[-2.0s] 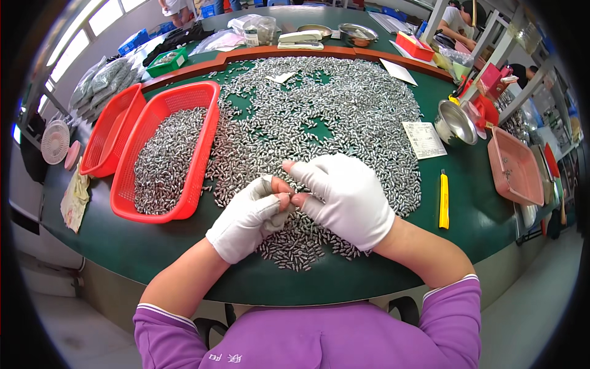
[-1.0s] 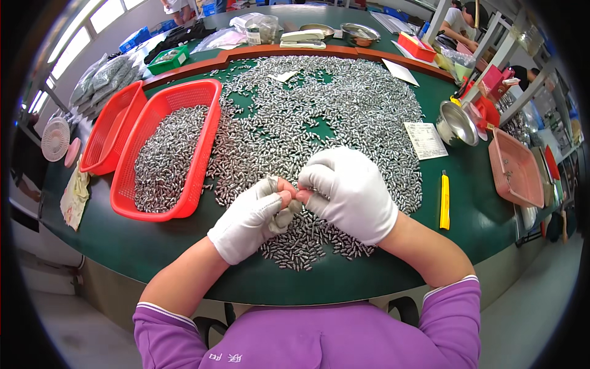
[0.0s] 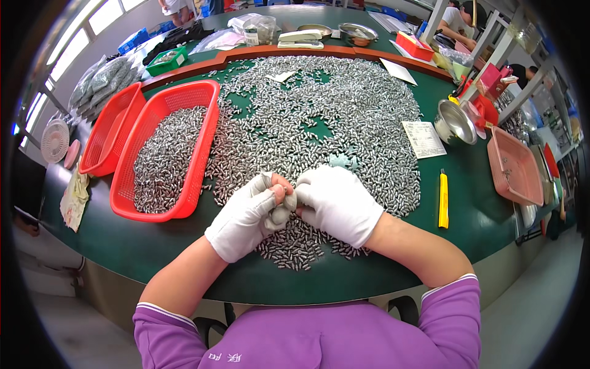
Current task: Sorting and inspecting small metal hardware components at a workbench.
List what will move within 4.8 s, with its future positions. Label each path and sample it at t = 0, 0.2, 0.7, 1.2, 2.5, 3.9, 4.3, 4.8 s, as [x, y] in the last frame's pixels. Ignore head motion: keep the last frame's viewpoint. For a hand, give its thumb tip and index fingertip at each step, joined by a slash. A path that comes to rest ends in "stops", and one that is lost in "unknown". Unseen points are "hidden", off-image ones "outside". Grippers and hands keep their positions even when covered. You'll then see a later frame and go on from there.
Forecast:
left hand: [280, 185]/[287, 189] [279, 190]/[285, 187] [291, 197]/[289, 192] [286, 189]/[288, 194] [234, 154]/[239, 158] [198, 137]/[209, 139] [231, 154]/[237, 157] [265, 187]/[269, 177]
right hand: [303, 208]/[300, 199] [306, 188]/[309, 180] [301, 196]/[297, 185] [311, 194]/[315, 186] [300, 192]/[297, 177] [240, 237]/[243, 233] [304, 168]/[300, 161] [313, 177]/[314, 169]

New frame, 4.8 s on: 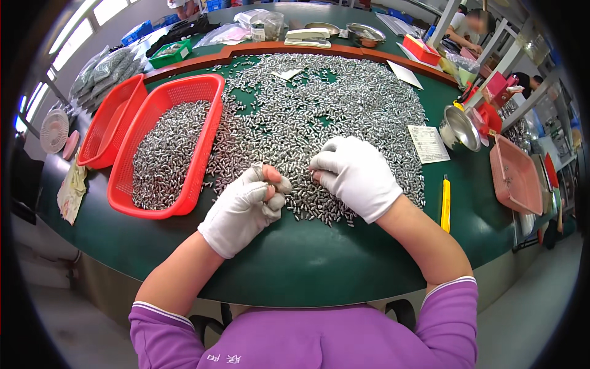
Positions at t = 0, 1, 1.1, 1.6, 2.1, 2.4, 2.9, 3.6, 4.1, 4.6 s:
left hand: [270, 187]/[273, 177] [291, 195]/[290, 195] [283, 185]/[290, 189] [251, 157]/[302, 170] [291, 195]/[295, 186] [282, 188]/[287, 187] [281, 183]/[290, 185] [282, 192]/[290, 187] [281, 184]/[287, 186] [275, 180]/[281, 182]
right hand: [317, 178]/[319, 170] [301, 200]/[297, 188] [301, 195]/[297, 181] [297, 202]/[295, 189] [301, 194]/[296, 182] [301, 187]/[298, 174] [320, 180]/[320, 172] [296, 202]/[301, 187] [299, 195]/[299, 182] [318, 180]/[316, 168]

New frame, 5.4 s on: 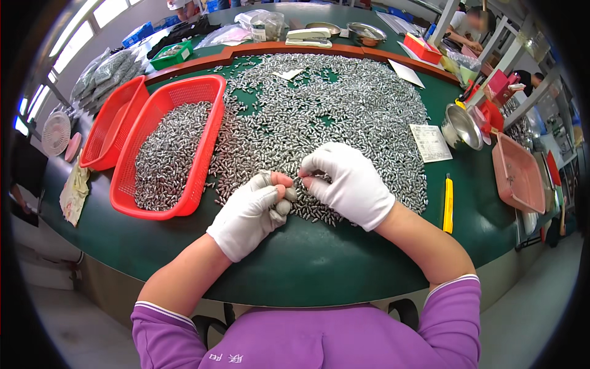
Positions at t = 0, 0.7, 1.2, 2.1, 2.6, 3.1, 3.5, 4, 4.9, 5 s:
small silver metal part: hidden hidden hidden hidden hidden [299, 199] [298, 202] [293, 192] [275, 233] [273, 237]
left hand: [280, 185]/[286, 179] [286, 186]/[287, 186] [286, 184]/[289, 187] [286, 186]/[292, 190] [285, 184]/[292, 192] [293, 194]/[297, 204] [294, 195]/[300, 208] [290, 182]/[295, 198] [155, 144]/[151, 140] [157, 158]/[151, 155]
right hand: [307, 182]/[307, 176] [308, 188]/[305, 179] [316, 180]/[318, 173] [317, 184]/[311, 167] [306, 193]/[306, 184] [304, 200]/[305, 195] [320, 168]/[325, 164] [320, 176]/[325, 172] [438, 194]/[455, 174] [437, 205]/[457, 182]

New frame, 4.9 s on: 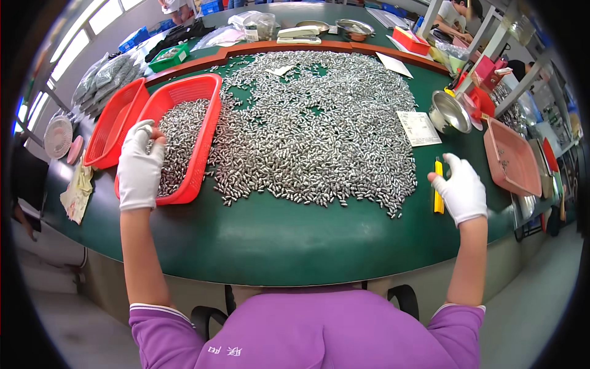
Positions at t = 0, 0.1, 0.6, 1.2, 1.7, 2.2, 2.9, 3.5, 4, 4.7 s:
yellow utility knife: [439, 185] [439, 185] [434, 185] [282, 251] [277, 253] [275, 248] [431, 174] [423, 170] stops
small silver metal part: [270, 215] [269, 219] [262, 237] [260, 238] [260, 240] [260, 240] hidden hidden hidden hidden
left hand: [159, 137]/[155, 134] [161, 149]/[155, 146] [256, 244]/[251, 239] [251, 244]/[247, 240] [252, 244]/[248, 240] [252, 245]/[248, 242] [257, 157]/[262, 156] [268, 174]/[273, 171] [282, 185]/[291, 185] [283, 180]/[290, 184]
right hand: [429, 177]/[445, 158] [429, 189]/[448, 166] [432, 199]/[434, 175] [302, 266]/[284, 242] [297, 268]/[279, 244] [294, 264]/[275, 244] [420, 174]/[425, 155] [301, 184]/[305, 177] [294, 188]/[298, 177] [310, 177]/[314, 171]

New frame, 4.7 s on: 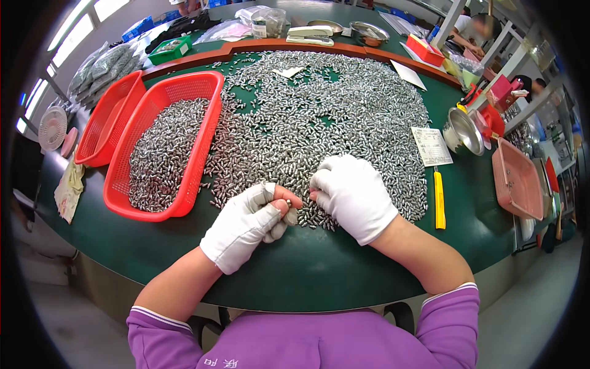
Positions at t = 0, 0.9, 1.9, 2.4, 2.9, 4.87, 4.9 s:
right hand: [315, 194]/[320, 188] [315, 191]/[317, 182] [315, 192]/[315, 178] [301, 207]/[302, 197] [309, 194]/[313, 188] [322, 172]/[323, 165] [321, 174]/[321, 166]

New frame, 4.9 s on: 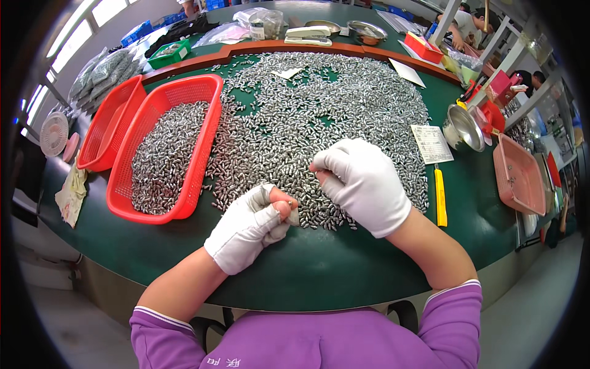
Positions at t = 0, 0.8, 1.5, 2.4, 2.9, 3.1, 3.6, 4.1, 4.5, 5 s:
yellow utility knife: [441, 196] [441, 193] [312, 260] [309, 268] [449, 191] [460, 192] [450, 200] stops
small silver metal part: [291, 203] [294, 245] [285, 250] [283, 251] hidden hidden hidden hidden hidden hidden
left hand: [286, 202]/[287, 204] [288, 249]/[283, 248] [278, 255]/[277, 250] [276, 254]/[272, 251] [264, 236]/[262, 232] [267, 199]/[272, 191] [260, 185]/[267, 187] [288, 206]/[287, 204] [283, 204]/[287, 203] [281, 205]/[292, 202]
right hand: [321, 174]/[321, 166] [437, 203]/[447, 188] [335, 283]/[320, 254] [333, 290]/[315, 266] [446, 210]/[448, 182] [458, 204]/[461, 188] [305, 189]/[307, 184] [295, 203]/[291, 195] [308, 185]/[308, 171] [293, 198]/[296, 191]

